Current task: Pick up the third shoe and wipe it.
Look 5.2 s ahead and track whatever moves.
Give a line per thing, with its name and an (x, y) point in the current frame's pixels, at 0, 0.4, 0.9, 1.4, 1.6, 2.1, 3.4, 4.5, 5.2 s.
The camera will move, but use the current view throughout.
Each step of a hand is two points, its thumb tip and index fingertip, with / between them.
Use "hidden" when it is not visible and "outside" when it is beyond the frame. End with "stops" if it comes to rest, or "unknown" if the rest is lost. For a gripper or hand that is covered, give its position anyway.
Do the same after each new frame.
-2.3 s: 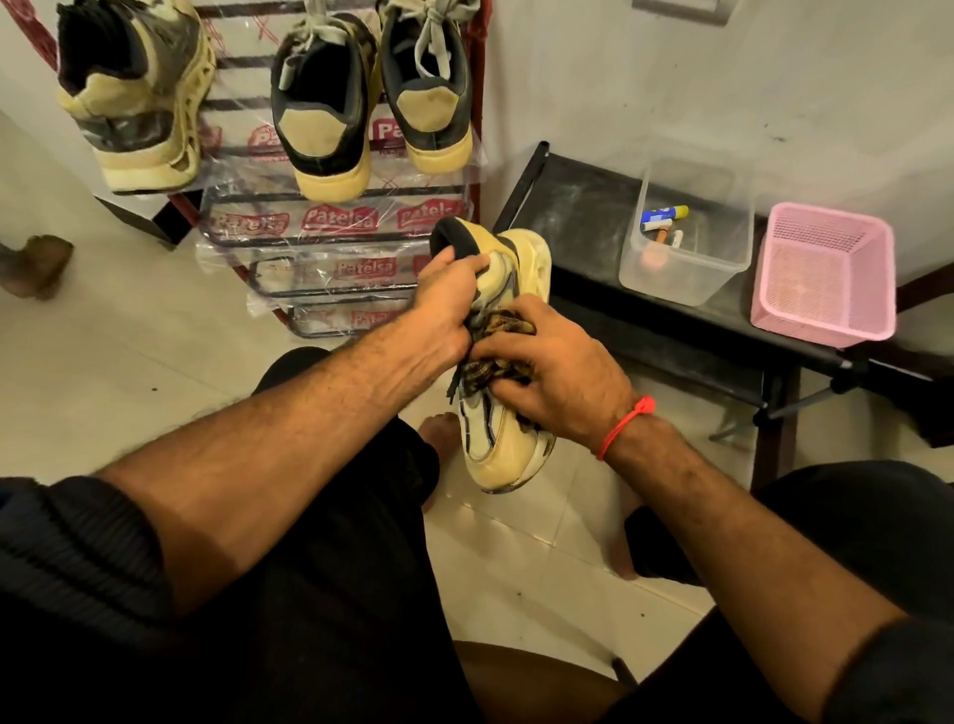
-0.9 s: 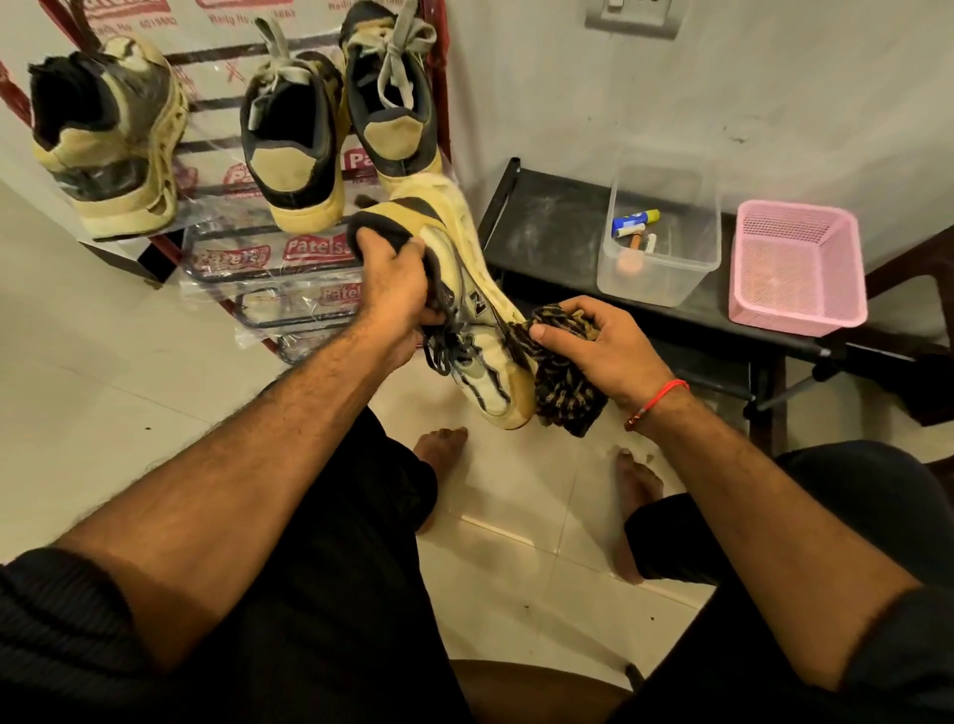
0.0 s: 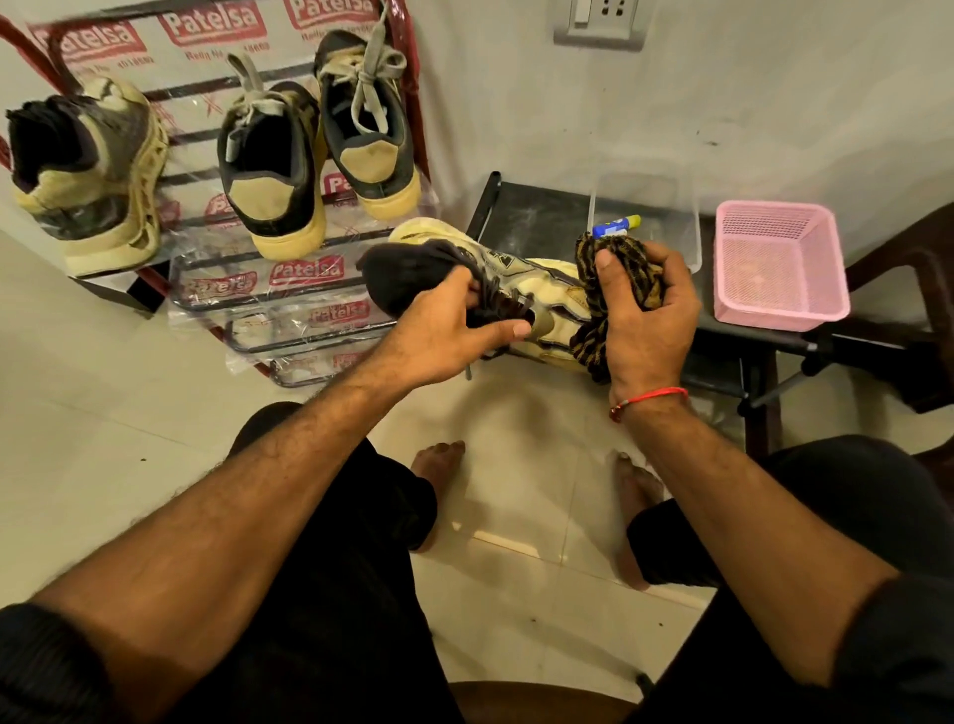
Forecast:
cream and grey sneaker with dark laces: (492, 296) (503, 305) (494, 322) (495, 335) (507, 320) (495, 299) (501, 322) (491, 331) (493, 341)
black and tan checked cloth: (614, 299) (634, 277) (580, 276) (534, 315) (532, 298) (556, 291) (526, 331) (538, 342) (559, 314)
left hand: (530, 326)/(490, 307) (516, 310)/(504, 292) (487, 296)/(496, 296) (480, 286)/(494, 296) (474, 280)/(492, 280) (445, 270)/(461, 265) (461, 279)/(483, 284) (476, 289)/(477, 285) (500, 305)/(495, 290)
right hand: (608, 248)/(628, 242) (623, 230)/(641, 227) (559, 289)/(564, 256) (515, 338)/(504, 302) (535, 312)/(527, 277) (550, 300)/(543, 262) (532, 356)/(514, 323) (547, 352)/(533, 316) (547, 296)/(563, 264)

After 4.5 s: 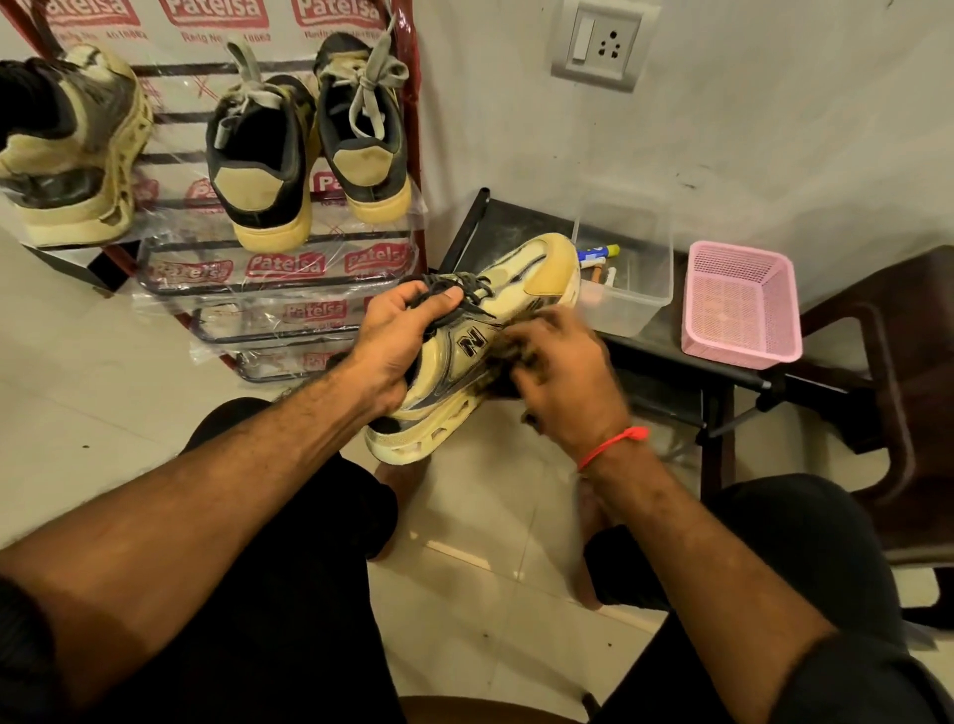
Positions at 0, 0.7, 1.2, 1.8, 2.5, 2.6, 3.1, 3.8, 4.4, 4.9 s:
cream and grey sneaker with dark laces: (470, 343) (470, 354) (475, 335) (474, 332) (458, 305) (458, 303) (459, 308) (469, 334) (469, 332) (457, 332)
black and tan checked cloth: (514, 358) (537, 333) (564, 325) (562, 326) (539, 328) (577, 312) (540, 319) (561, 355) (565, 358) (580, 355)
left hand: (458, 301)/(459, 297) (480, 319)/(476, 304) (483, 318)/(482, 299) (478, 315)/(473, 294) (487, 338)/(477, 316) (487, 342)/(480, 321) (485, 339)/(479, 317) (488, 354)/(485, 336) (481, 353)/(485, 332) (460, 316)/(454, 307)
right hand: (522, 369)/(512, 333) (526, 314)/(544, 285) (557, 321)/(551, 292) (557, 313)/(552, 280) (570, 312)/(556, 274) (594, 308)/(576, 266) (557, 328)/(536, 291) (550, 326)/(545, 303) (555, 344)/(547, 304) (564, 337)/(564, 294)

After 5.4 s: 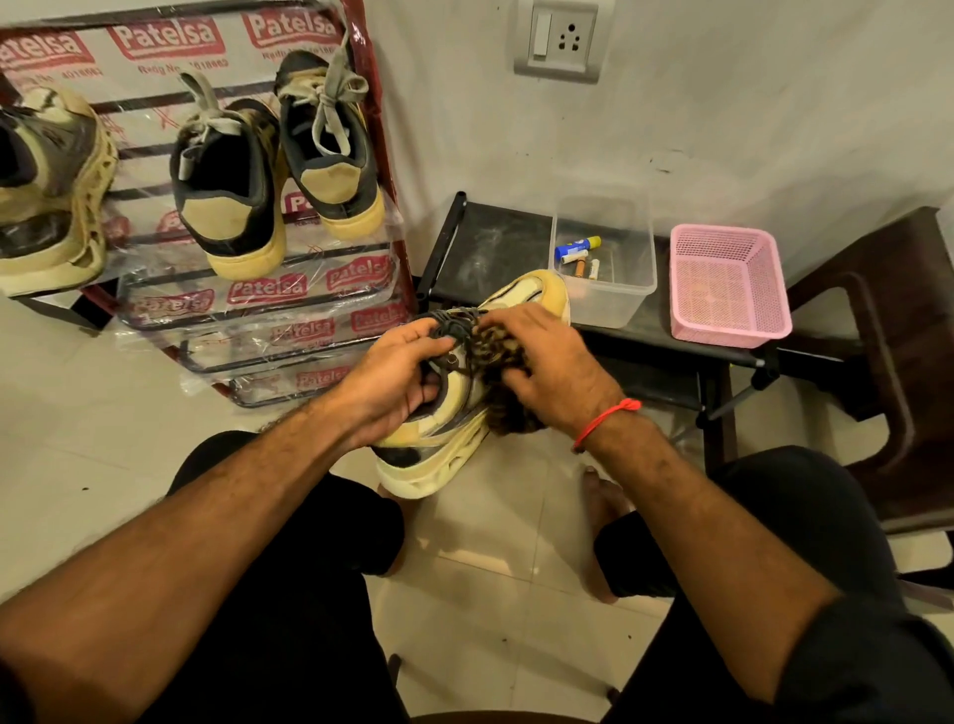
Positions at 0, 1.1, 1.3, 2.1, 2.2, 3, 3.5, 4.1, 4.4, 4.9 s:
cream and grey sneaker with dark laces: (462, 385) (468, 374) (466, 397) (447, 350) (450, 354) (457, 365) (456, 365) (453, 378) (446, 385) (429, 363)
black and tan checked cloth: (504, 370) (529, 348) (528, 383) (473, 394) (463, 401) (485, 360) (471, 392) (522, 328) (476, 388) (473, 405)
left hand: (450, 349)/(469, 333) (492, 378)/(487, 340) (492, 434)/(493, 363) (429, 315)/(430, 324) (431, 317)/(438, 325) (435, 322)/(450, 325) (427, 324)/(443, 330) (435, 331)/(450, 336) (423, 332)/(443, 339) (402, 323)/(419, 332)
right hand: (507, 362)/(488, 314) (519, 334)/(516, 295) (518, 352)/(514, 320) (463, 401)/(443, 360) (456, 414)/(432, 376) (501, 360)/(458, 339) (480, 401)/(436, 392) (496, 319)/(527, 259) (455, 372)/(452, 341) (459, 395)/(454, 353)

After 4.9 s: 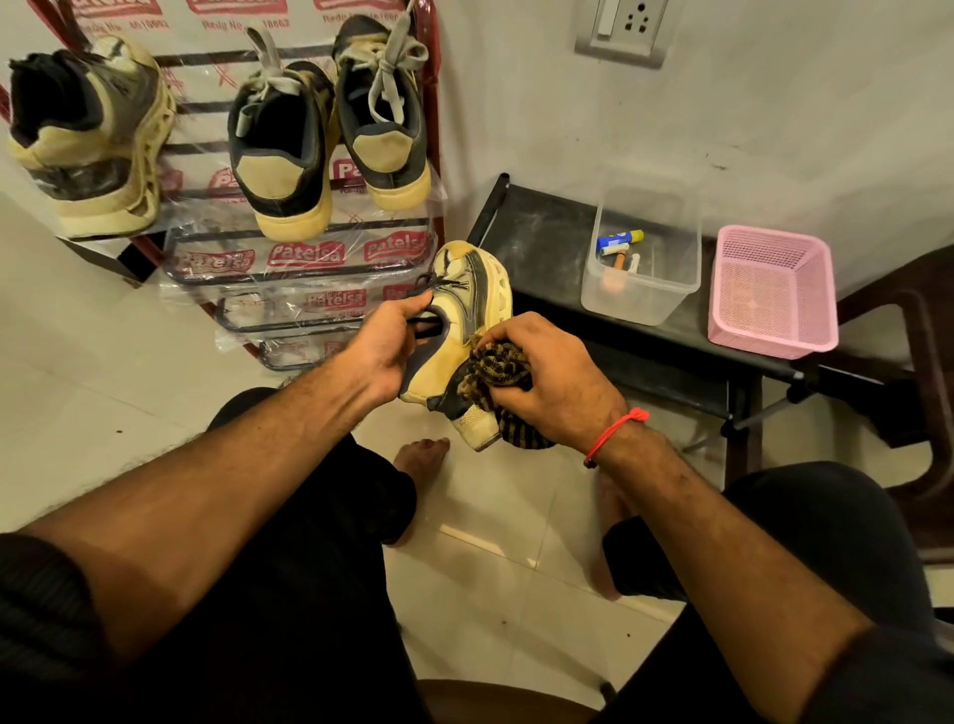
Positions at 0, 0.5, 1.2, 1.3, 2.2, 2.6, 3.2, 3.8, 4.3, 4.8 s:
cream and grey sneaker with dark laces: (462, 340) (467, 324) (474, 349) (472, 343) (490, 341) (500, 379) (505, 366) (508, 357) (489, 330) (515, 377)
black and tan checked cloth: (504, 385) (516, 356) (525, 379) (516, 378) (505, 366) (577, 322) (575, 313) (601, 311) (497, 359) (632, 286)
left hand: (439, 298)/(455, 309) (444, 296)/(459, 299) (474, 309)/(476, 310) (466, 304)/(471, 311) (471, 304)/(474, 324) (493, 331)/(490, 333) (493, 339)/(509, 323) (481, 332)/(494, 324) (451, 295)/(455, 317) (480, 345)/(486, 348)
right hand: (491, 374)/(490, 332) (496, 347)/(502, 316) (495, 384)/(495, 327) (496, 389)/(489, 331) (488, 384)/(485, 338) (558, 315)/(566, 274) (556, 311)/(561, 272) (587, 297)/(603, 261) (491, 363)/(484, 319) (620, 278)/(634, 243)

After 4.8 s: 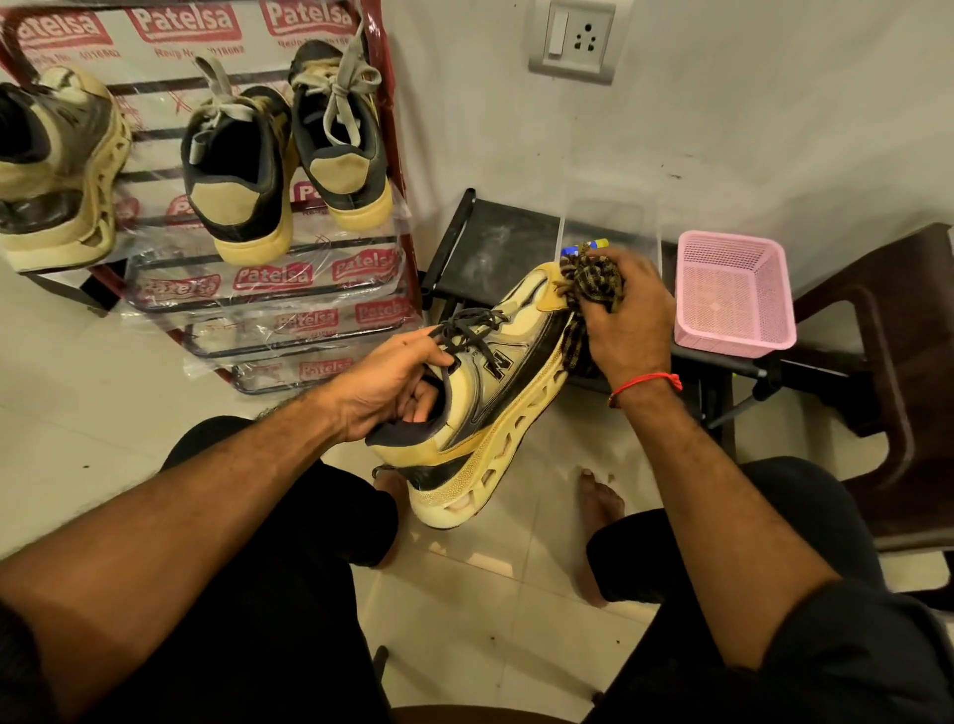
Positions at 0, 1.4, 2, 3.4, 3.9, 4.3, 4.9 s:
cream and grey sneaker with dark laces: (480, 391) (451, 352) (461, 387) (460, 371) (472, 327) (465, 390) (460, 356)
black and tan checked cloth: (590, 296) (520, 375) (486, 355) (527, 346) (521, 369) (525, 358) (481, 364)
left hand: (444, 361)/(450, 364) (473, 358)/(441, 291) (470, 360)/(450, 275) (473, 362)/(460, 264) (441, 314)/(385, 251) (486, 362)/(427, 278) (428, 315)/(385, 232)
right hand: (578, 289)/(590, 254) (514, 338)/(522, 316) (482, 366)/(481, 322) (507, 342)/(509, 310) (486, 365)/(498, 342) (514, 327)/(517, 303) (460, 374)/(467, 339)

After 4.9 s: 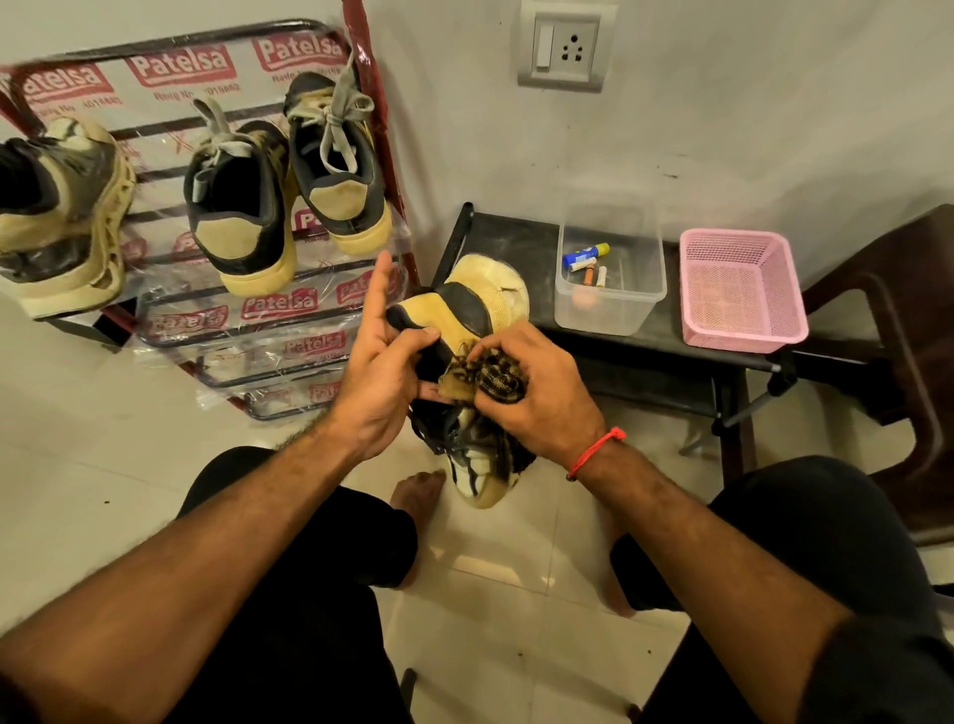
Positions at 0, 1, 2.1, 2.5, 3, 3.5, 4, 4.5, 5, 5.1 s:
cream and grey sneaker with dark laces: (470, 373) (476, 344) (476, 368) (474, 363) (480, 310) (483, 419) (470, 412) (440, 392) (458, 420) (444, 402)
black and tan checked cloth: (492, 381) (557, 327) (479, 404) (522, 370) (535, 344) (541, 365) (500, 363) (474, 421) (484, 371) (471, 414)
left hand: (435, 335)/(388, 255) (436, 294)/(390, 238) (424, 303)/(400, 256) (429, 300)/(379, 256) (483, 342)/(426, 200) (458, 348)/(423, 285) (454, 339)/(429, 272) (407, 333)/(382, 281) (424, 345)/(406, 297) (406, 342)/(386, 296)
right hand: (471, 392)/(475, 357) (539, 315)/(545, 283) (459, 407)/(458, 392) (500, 346)/(502, 317) (522, 306)/(525, 280) (511, 333)/(527, 299) (492, 361)/(479, 324) (451, 440)/(444, 407) (466, 383)/(463, 352) (450, 443)/(443, 412)

